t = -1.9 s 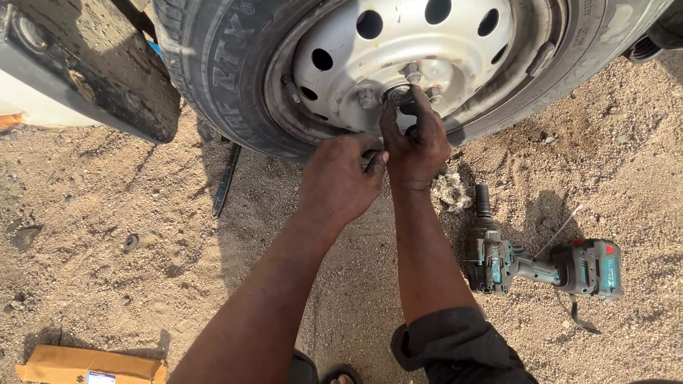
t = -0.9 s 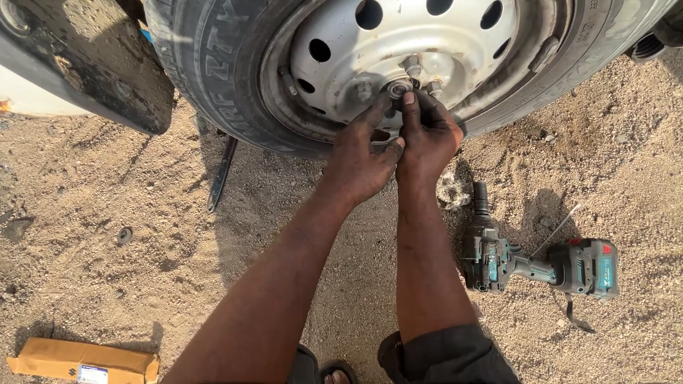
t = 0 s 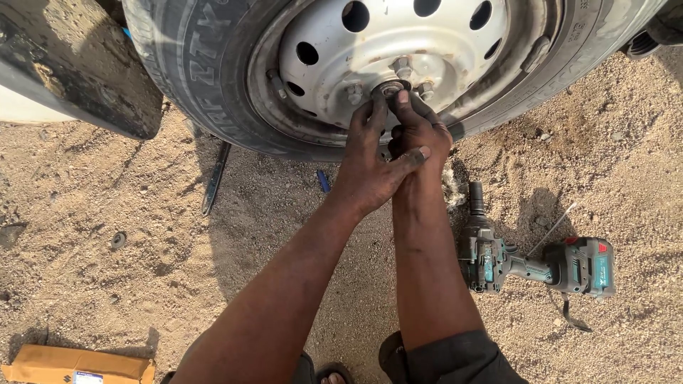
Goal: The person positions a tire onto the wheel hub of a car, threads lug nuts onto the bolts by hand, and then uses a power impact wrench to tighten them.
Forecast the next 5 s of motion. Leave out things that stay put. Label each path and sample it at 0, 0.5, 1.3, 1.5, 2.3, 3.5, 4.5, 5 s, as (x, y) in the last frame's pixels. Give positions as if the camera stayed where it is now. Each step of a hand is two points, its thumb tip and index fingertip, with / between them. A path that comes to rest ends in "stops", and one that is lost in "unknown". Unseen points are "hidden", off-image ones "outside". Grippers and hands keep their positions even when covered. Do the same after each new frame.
large steel hex nut: hidden hidden hidden hidden hidden hidden (407, 116) (401, 96)
left hand: (431, 153)/(376, 89) (431, 149)/(377, 85) (396, 134)/(379, 87) (409, 128)/(381, 89) (360, 115)/(352, 98) (385, 99)/(373, 90) (334, 74)/(328, 63) (321, 91)/(313, 79)
right hand: (404, 94)/(401, 99) (400, 93)/(405, 91) (400, 92)/(406, 86) (395, 91)/(397, 83) (390, 101)/(413, 86) (405, 92)/(412, 86) (391, 125)/(415, 100) (388, 104)/(415, 87)

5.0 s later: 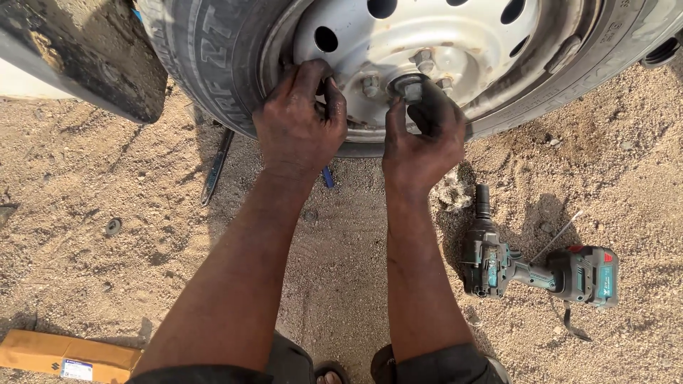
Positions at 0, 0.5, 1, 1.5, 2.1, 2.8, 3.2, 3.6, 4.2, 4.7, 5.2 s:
large steel hex nut: (411, 92) (403, 85) (398, 89) (402, 87) (386, 117) hidden hidden hidden hidden hidden hidden
left hand: (330, 83)/(324, 70) (329, 94)/(315, 69) (322, 89)/(314, 74) (326, 92)/(314, 73) (327, 94)/(312, 67) (402, 134)/(393, 85) (401, 127)/(402, 89) (404, 108)/(411, 102) (390, 85)/(355, 98) (386, 91)/(353, 94) (377, 92)/(355, 93)
right hand: (397, 99)/(426, 84) (422, 86)/(395, 95) (396, 88)/(404, 95) (389, 93)/(414, 85) (403, 95)/(385, 98) (417, 102)/(418, 88) (412, 106)/(420, 86) (412, 94)/(417, 80) (413, 80)/(434, 92) (410, 80)/(432, 95) (408, 86)/(429, 97)

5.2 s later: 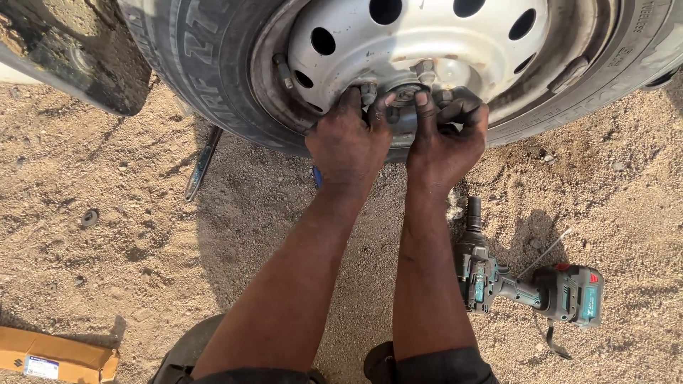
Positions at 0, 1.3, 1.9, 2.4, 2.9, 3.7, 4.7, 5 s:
round metal washer: (407, 94) (399, 91) (396, 93) (399, 93) (400, 94) (402, 97) (421, 91) (421, 93)
left hand: (387, 98)/(363, 96) (388, 101)/(365, 101) (383, 93)/(359, 93) (388, 91)/(368, 93) (387, 95)/(358, 96) (392, 95)/(362, 104) (393, 134)/(376, 124) (391, 138)/(374, 132)
right hand: (420, 95)/(442, 108) (401, 97)/(437, 103) (408, 89)/(432, 100) (407, 97)/(436, 103) (406, 99)/(435, 102) (412, 99)/(442, 105) stops

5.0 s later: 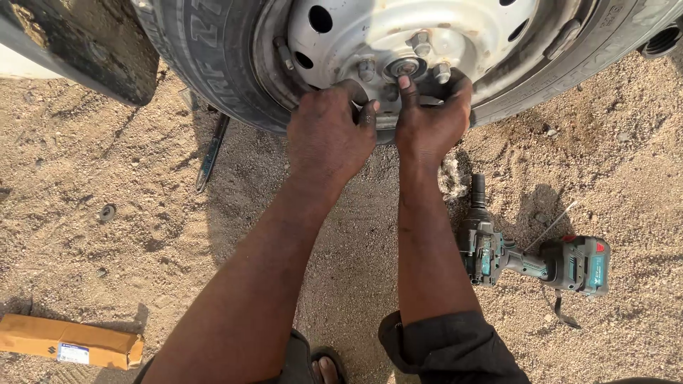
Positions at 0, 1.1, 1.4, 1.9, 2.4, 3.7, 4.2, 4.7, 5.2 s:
large steel hex nut: hidden (404, 95) (394, 74) (400, 72) (397, 72) (403, 66) (392, 66) (397, 68) (391, 72)
left hand: (375, 108)/(360, 104) (261, 20)/(255, 27) (283, 52)/(241, 24) (280, 48)/(230, 16) (281, 51)/(234, 18) (291, 56)/outside unknown
right hand: (401, 77)/(434, 75) (390, 103)/(417, 89) (383, 83)/(408, 68) (409, 76)/(391, 79) (424, 70)/(376, 82) (405, 74)/(395, 69) (415, 62)/(386, 70) (414, 64)/(384, 77) (416, 68)/(379, 81)

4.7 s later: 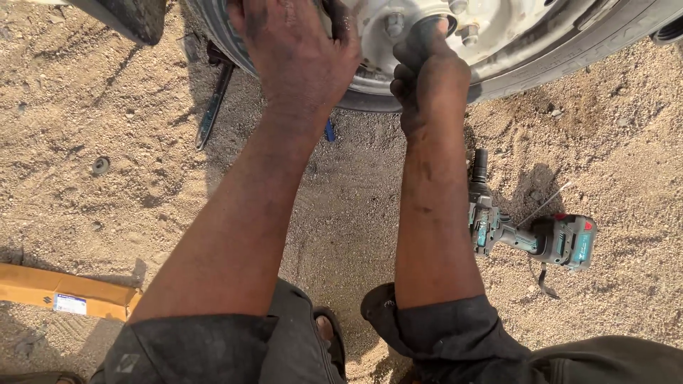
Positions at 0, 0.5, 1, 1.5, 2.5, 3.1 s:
right hand: (452, 24)/(418, 37) (454, 29)/(412, 41) (448, 35)/(416, 45) (439, 35)/(422, 47) (451, 36)/(411, 37) (456, 42)/(480, 57)

